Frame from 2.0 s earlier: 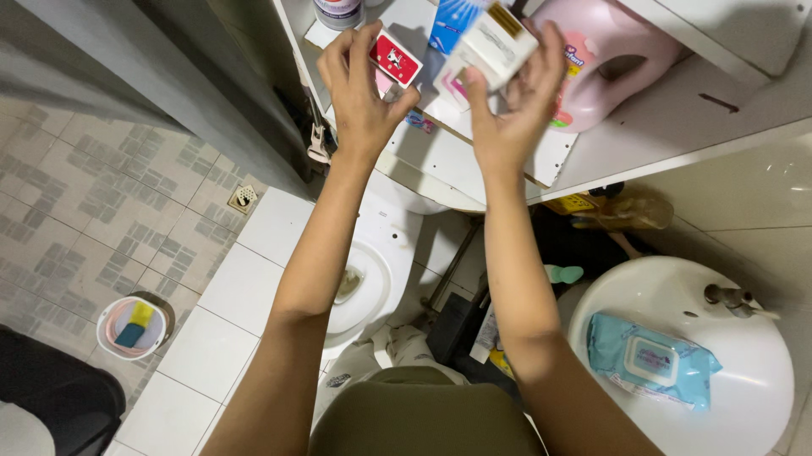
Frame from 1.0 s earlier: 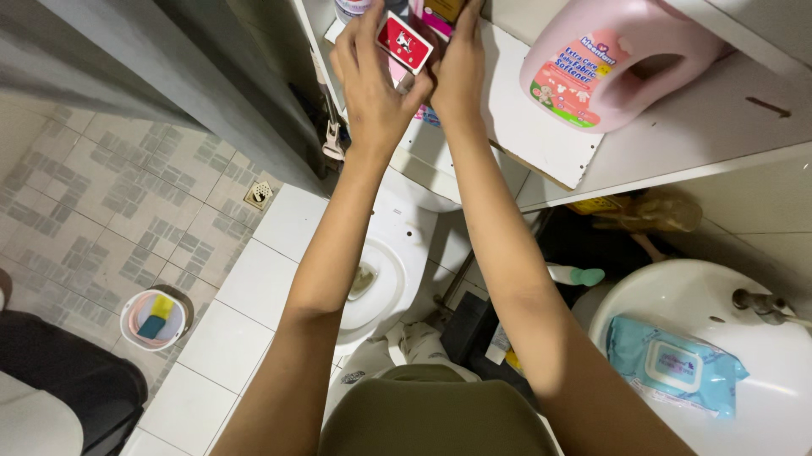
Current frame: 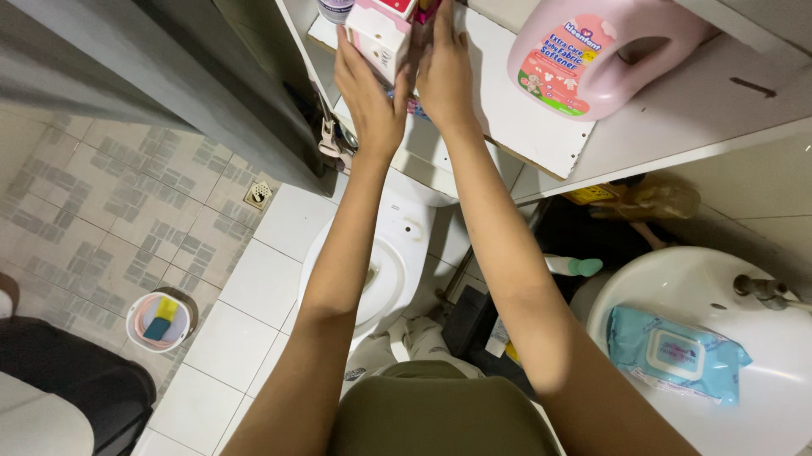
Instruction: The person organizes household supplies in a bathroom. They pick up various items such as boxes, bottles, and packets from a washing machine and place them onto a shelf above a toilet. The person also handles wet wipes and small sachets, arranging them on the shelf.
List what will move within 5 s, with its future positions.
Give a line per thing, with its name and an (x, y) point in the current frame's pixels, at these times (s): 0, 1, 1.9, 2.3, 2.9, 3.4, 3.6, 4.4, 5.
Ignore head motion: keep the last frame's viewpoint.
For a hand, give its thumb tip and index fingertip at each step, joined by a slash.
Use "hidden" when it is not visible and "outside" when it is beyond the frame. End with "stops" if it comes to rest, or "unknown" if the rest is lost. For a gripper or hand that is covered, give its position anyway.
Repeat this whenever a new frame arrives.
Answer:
red soap box: (395, 6) (398, 5) (401, 12) (403, 16) (399, 16) (408, 32) stops
right hand: (431, 48)/outside (427, 49)/outside (414, 54)/(428, 11) (415, 64)/(430, 18) (427, 50)/(443, 15) (445, 107)/(450, 99) (456, 177)/(462, 169) (410, 61)/(438, 23) (406, 53)/(427, 20)

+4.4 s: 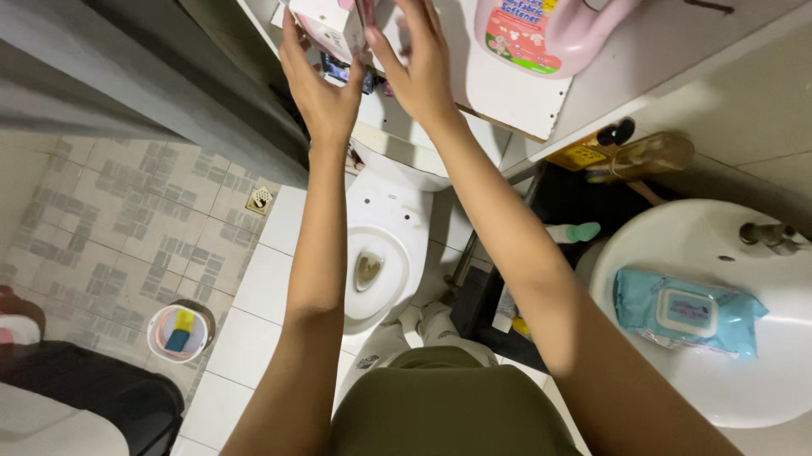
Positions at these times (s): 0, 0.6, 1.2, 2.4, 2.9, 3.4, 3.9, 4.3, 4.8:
red soap box: (365, 13) (370, 11) (382, 13) (405, 3) (411, 17) (435, 28) (435, 32) outside outside
white and pink Dove soap box: (326, 27) (338, 28) (339, 28) (351, 16) (354, 14) (377, 25) (371, 26) (368, 37) (363, 33)
left hand: (360, 59)/(286, 15) (364, 61)/(294, 20) (363, 53)/(299, 16) (376, 39)/(332, 20) (376, 23)/outside (368, 50)/(361, 2) (393, 61)/outside (387, 43)/outside (375, 46)/outside
right hand: (371, 37)/outside (369, 32)/outside (385, 39)/outside (415, 27)/outside (416, 37)/(430, 7) (438, 51)/(465, 14) (449, 60)/(511, 28) (388, 12)/outside (370, 11)/outside

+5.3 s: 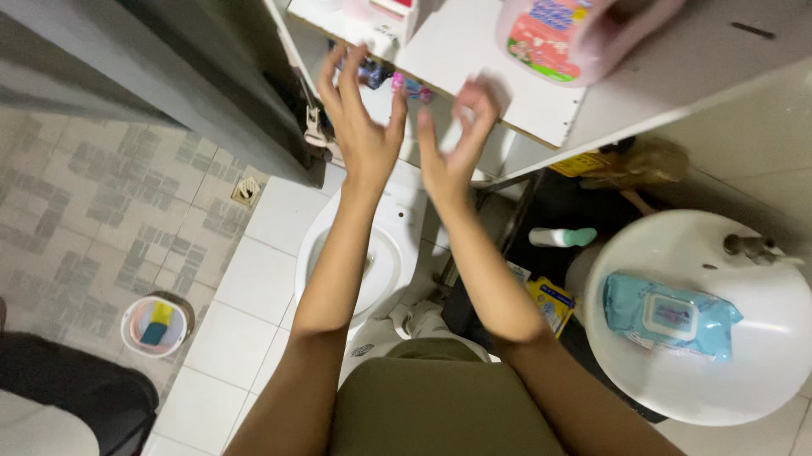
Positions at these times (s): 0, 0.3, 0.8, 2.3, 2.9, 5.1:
yellow sanitary pad pack: (549, 305) (549, 305) (549, 305) (527, 296) (482, 276) (467, 38)
left hand: (397, 89)/(360, 44) (474, 191)/(463, 154) (542, 310)/(541, 286) (488, 299)/(485, 289) (440, 271)/(428, 259) unknown
right hand: (421, 113)/(470, 85) (469, 246)/(491, 233) (541, 327)/(553, 322) (545, 321)/(546, 303) (507, 305)/(527, 264) (466, 69)/(466, 48)

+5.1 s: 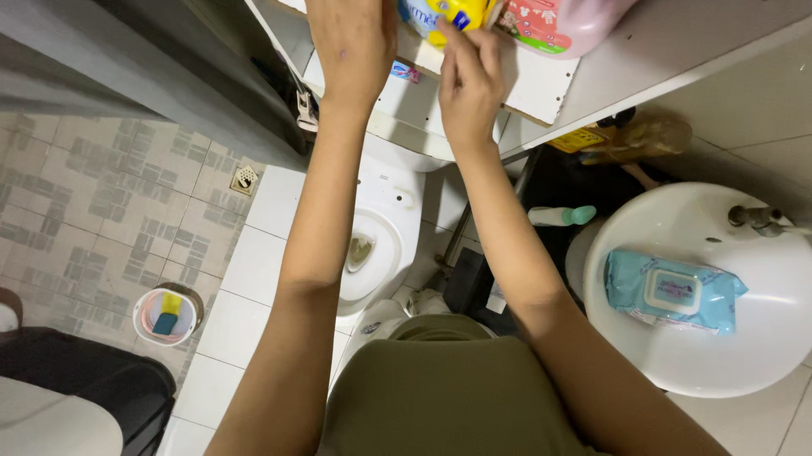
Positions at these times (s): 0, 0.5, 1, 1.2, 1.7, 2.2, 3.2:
yellow sanitary pad pack: (447, 15) (434, 13) (435, 16) (453, 18) (463, 16) hidden hidden
small light blue and white tube: (496, 298) (496, 298) (496, 298) (496, 298) (496, 298) (502, 285) (514, 260)
right hand: (447, 49)/(444, 26) (433, 28)/(452, 1) (456, 11)/(474, 17) outside/(489, 13) (479, 31)/outside unknown

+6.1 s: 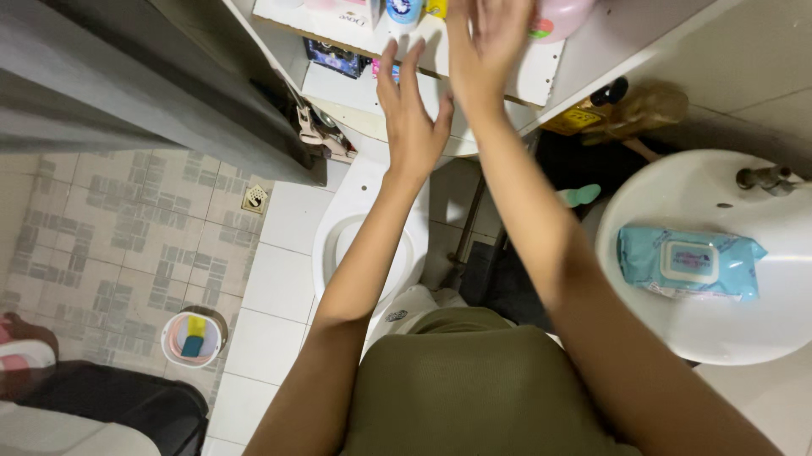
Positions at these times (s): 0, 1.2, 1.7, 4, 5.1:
left hand: (443, 98)/(417, 45) (586, 230)/(596, 203) (587, 211)/(586, 186) (443, 247)/(437, 216) (639, 339)/(641, 314)
right hand: (460, 21)/outside (616, 293)/(628, 289) (628, 279)/(638, 273) unknown

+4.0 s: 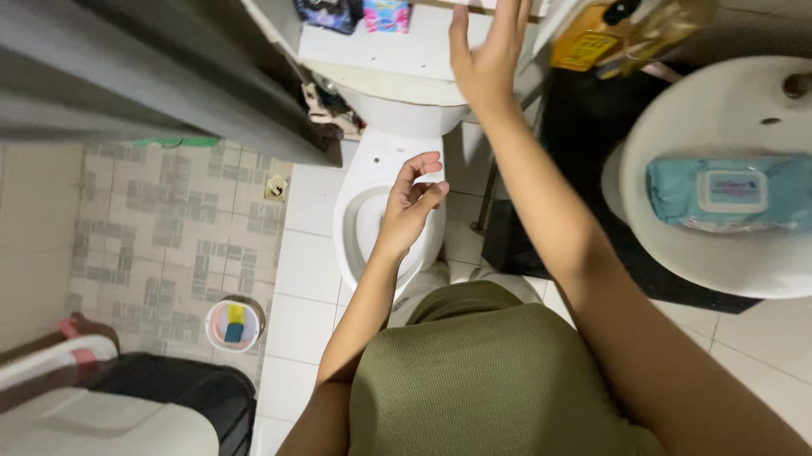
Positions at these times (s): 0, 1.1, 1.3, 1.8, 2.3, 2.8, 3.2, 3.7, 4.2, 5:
yellow bottle with black pump: (590, 38) (590, 38) (590, 38) (593, 35) (586, 50) (509, 179) (479, 182) (500, 19) outside outside
left hand: (444, 188)/(437, 157) (672, 271)/(673, 246) (637, 257)/(636, 232) (537, 243)/(530, 222) (516, 239)/(510, 218) (496, 220)/(465, 174) (477, 201)/(457, 165) (502, 61)/outside outside (575, 97)/(573, 62)

